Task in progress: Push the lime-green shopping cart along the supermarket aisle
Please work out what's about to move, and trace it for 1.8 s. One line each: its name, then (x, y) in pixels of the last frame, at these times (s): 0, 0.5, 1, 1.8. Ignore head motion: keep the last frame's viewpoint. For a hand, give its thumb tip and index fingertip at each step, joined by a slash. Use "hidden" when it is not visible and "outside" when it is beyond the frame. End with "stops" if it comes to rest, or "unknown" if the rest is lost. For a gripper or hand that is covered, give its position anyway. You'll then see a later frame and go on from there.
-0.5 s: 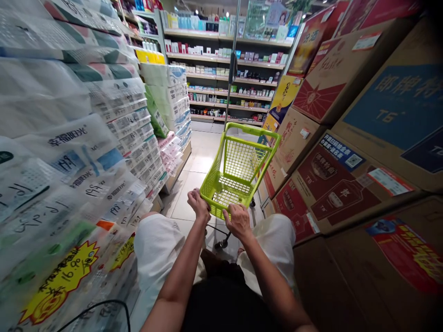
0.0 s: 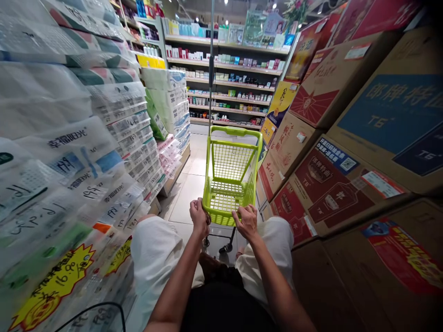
small pinkish-grey cleaning cloth: (205, 212) (200, 202) (198, 199) (205, 221)
left hand: (200, 200)/(200, 206) (199, 197)/(200, 201) (198, 191)/(201, 194) (214, 225)/(208, 219)

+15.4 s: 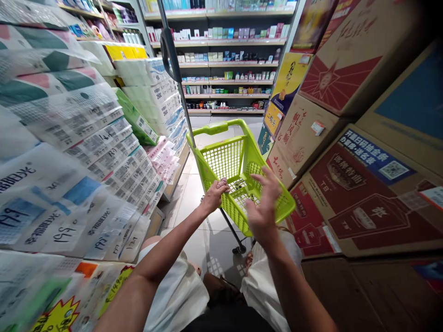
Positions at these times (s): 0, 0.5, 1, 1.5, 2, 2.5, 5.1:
lime-green shopping cart: (237, 179) (240, 178) (234, 173) stops
small pinkish-grey cleaning cloth: (221, 184) (217, 175) (194, 155) (196, 173) (196, 173) (205, 178) (204, 177)
left hand: (220, 190)/(227, 186) (212, 184)/(221, 178) (199, 168)/(205, 159) (197, 178)/(198, 169) (198, 182)/(202, 175) (212, 186)/(214, 180) (208, 178)/(205, 179)

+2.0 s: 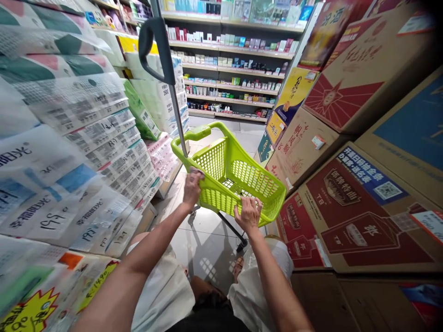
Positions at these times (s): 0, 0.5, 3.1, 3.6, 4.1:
small pinkish-grey cleaning cloth: (196, 173) (204, 179) (203, 179) (195, 174) (188, 169)
left hand: (196, 183)/(201, 176) (210, 188)/(213, 183) (206, 180)/(204, 180) unknown

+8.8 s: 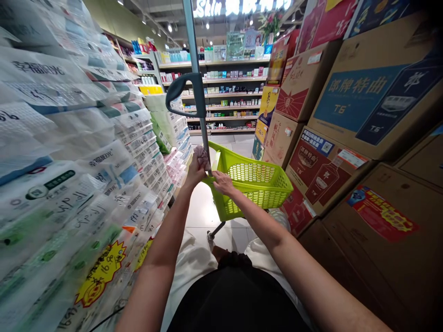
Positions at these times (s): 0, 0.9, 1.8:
small pinkish-grey cleaning cloth: (201, 155) (208, 157) (199, 166)
left hand: (204, 162)/(196, 153) (215, 164)/(207, 154) (195, 173)/(204, 168)

